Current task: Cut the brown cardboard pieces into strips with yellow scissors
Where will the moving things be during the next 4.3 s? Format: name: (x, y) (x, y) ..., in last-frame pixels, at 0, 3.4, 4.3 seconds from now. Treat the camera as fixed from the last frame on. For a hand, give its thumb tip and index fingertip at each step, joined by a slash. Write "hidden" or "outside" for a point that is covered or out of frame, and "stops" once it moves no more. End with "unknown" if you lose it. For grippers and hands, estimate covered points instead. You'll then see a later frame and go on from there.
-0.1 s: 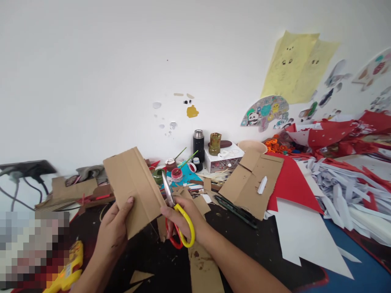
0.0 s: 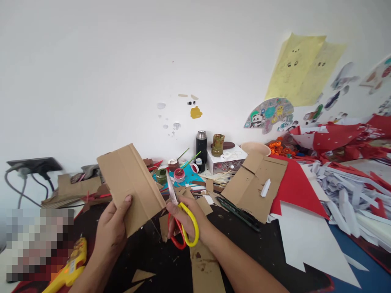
rectangular brown cardboard piece: (130, 189) (136, 193) (162, 213)
scissors with yellow and red handles: (178, 214) (181, 212) (195, 198)
left hand: (135, 194)/(132, 193) (135, 198)/(136, 195) (160, 217)/(164, 217)
right hand: (164, 203)/(165, 210) (165, 200)/(171, 211) (184, 182)/(187, 195)

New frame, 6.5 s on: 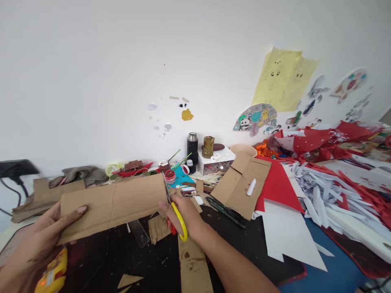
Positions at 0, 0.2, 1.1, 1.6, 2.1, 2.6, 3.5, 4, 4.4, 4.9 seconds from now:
rectangular brown cardboard piece: hidden hidden (118, 208) (118, 207) (116, 207) (112, 210) (110, 210) (116, 207) (126, 203) (133, 202)
scissors with yellow and red handles: (174, 210) (175, 209) (177, 207) (177, 206) (177, 208) (175, 209) (174, 212) (177, 207) (183, 200) (186, 197)
right hand: (156, 204)/(168, 212) (158, 201)/(169, 211) (164, 198)/(172, 207) (164, 198)/(172, 208) (163, 198)/(173, 209) (162, 199)/(171, 211) (161, 201)/(168, 215) (168, 192)/(171, 207) (170, 189)/(176, 201) (174, 186)/(181, 198)

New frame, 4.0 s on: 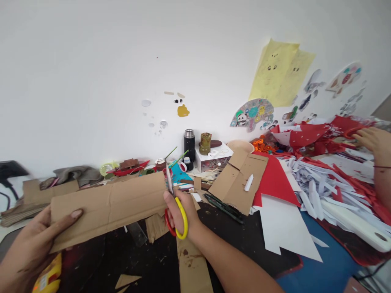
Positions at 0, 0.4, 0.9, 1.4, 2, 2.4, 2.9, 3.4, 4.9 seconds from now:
rectangular brown cardboard piece: (111, 207) (122, 203) (129, 201) (134, 199) (128, 189) (129, 188) (124, 190) (133, 214) (143, 237)
scissors with yellow and red handles: (175, 205) (181, 198) (184, 195) (185, 193) (183, 195) (183, 195) (178, 200) (179, 200) hidden
right hand: (165, 190)/(169, 205) (167, 187)/(174, 199) (171, 184)/(178, 195) (174, 180)/(179, 192) (172, 182)/(177, 194) (171, 184)/(176, 194) (165, 190)/(172, 202) (166, 188)/(165, 200) unknown

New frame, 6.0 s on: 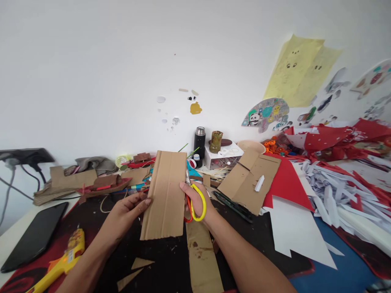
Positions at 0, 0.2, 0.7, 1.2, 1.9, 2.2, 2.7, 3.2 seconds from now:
rectangular brown cardboard piece: (166, 194) (166, 195) (162, 202) (161, 215) (154, 205) (160, 198) (162, 197) (166, 191)
scissors with yellow and red handles: (193, 195) (193, 195) (190, 199) (189, 198) (184, 204) (188, 198) (189, 197) (190, 195)
left hand: (153, 199)/(153, 205) (154, 204)/(154, 209) (147, 195)/(149, 195) (149, 197)/(152, 197) (144, 190)/(145, 191) (145, 194)/(148, 196) (150, 196)/(151, 197) (155, 197)/(160, 197)
right hand: (179, 181)/(183, 194) (178, 181)/(183, 194) (172, 189)/(178, 199) (173, 189)/(178, 199) (167, 197)/(175, 205) (173, 190)/(179, 199) (175, 188)/(174, 193) (177, 185)/(181, 195)

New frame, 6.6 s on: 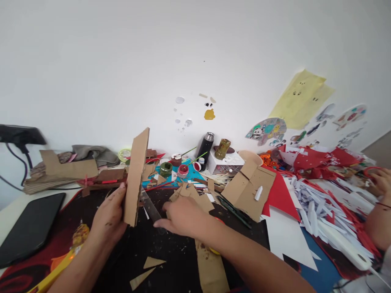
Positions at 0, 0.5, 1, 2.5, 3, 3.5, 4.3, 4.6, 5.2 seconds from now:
rectangular brown cardboard piece: hidden (118, 170) hidden (161, 176) (162, 178) (167, 177) (166, 175) (167, 175) (164, 169)
metal ruler: (150, 208) (138, 198) (173, 175) (182, 197) (181, 203) (183, 200) (183, 200) stops
right hand: (154, 226)/(168, 214) (142, 215)/(151, 213) (176, 188)/(172, 188) (187, 191)/(181, 201) (183, 195)/(181, 205) (186, 192)/(185, 204) (186, 193)/(185, 203) (186, 192)/(185, 202) (193, 185)/(188, 198)

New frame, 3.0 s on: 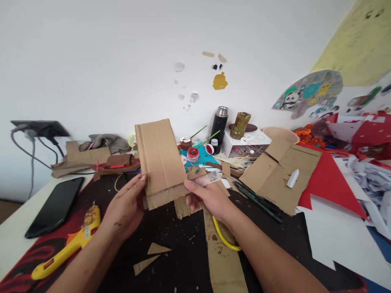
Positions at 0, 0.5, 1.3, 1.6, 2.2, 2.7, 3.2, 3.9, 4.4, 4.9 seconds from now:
rectangular brown cardboard piece: (161, 160) (166, 159) (164, 156) (165, 157) (160, 150) (160, 150) (161, 152) stops
left hand: (151, 175)/(152, 172) (158, 180)/(165, 173) (154, 177)/(164, 175) (155, 179)/(164, 174) (162, 184)/(162, 176) (159, 183)/(157, 175) (162, 184)/(161, 174) (154, 180)/(157, 176) (153, 179)/(156, 176) (157, 183)/(159, 175)
right hand: (184, 180)/(186, 192) (188, 177)/(190, 191) (188, 177)/(190, 189) (188, 177)/(190, 188) (196, 168)/(194, 184) (195, 169)/(193, 184) stops

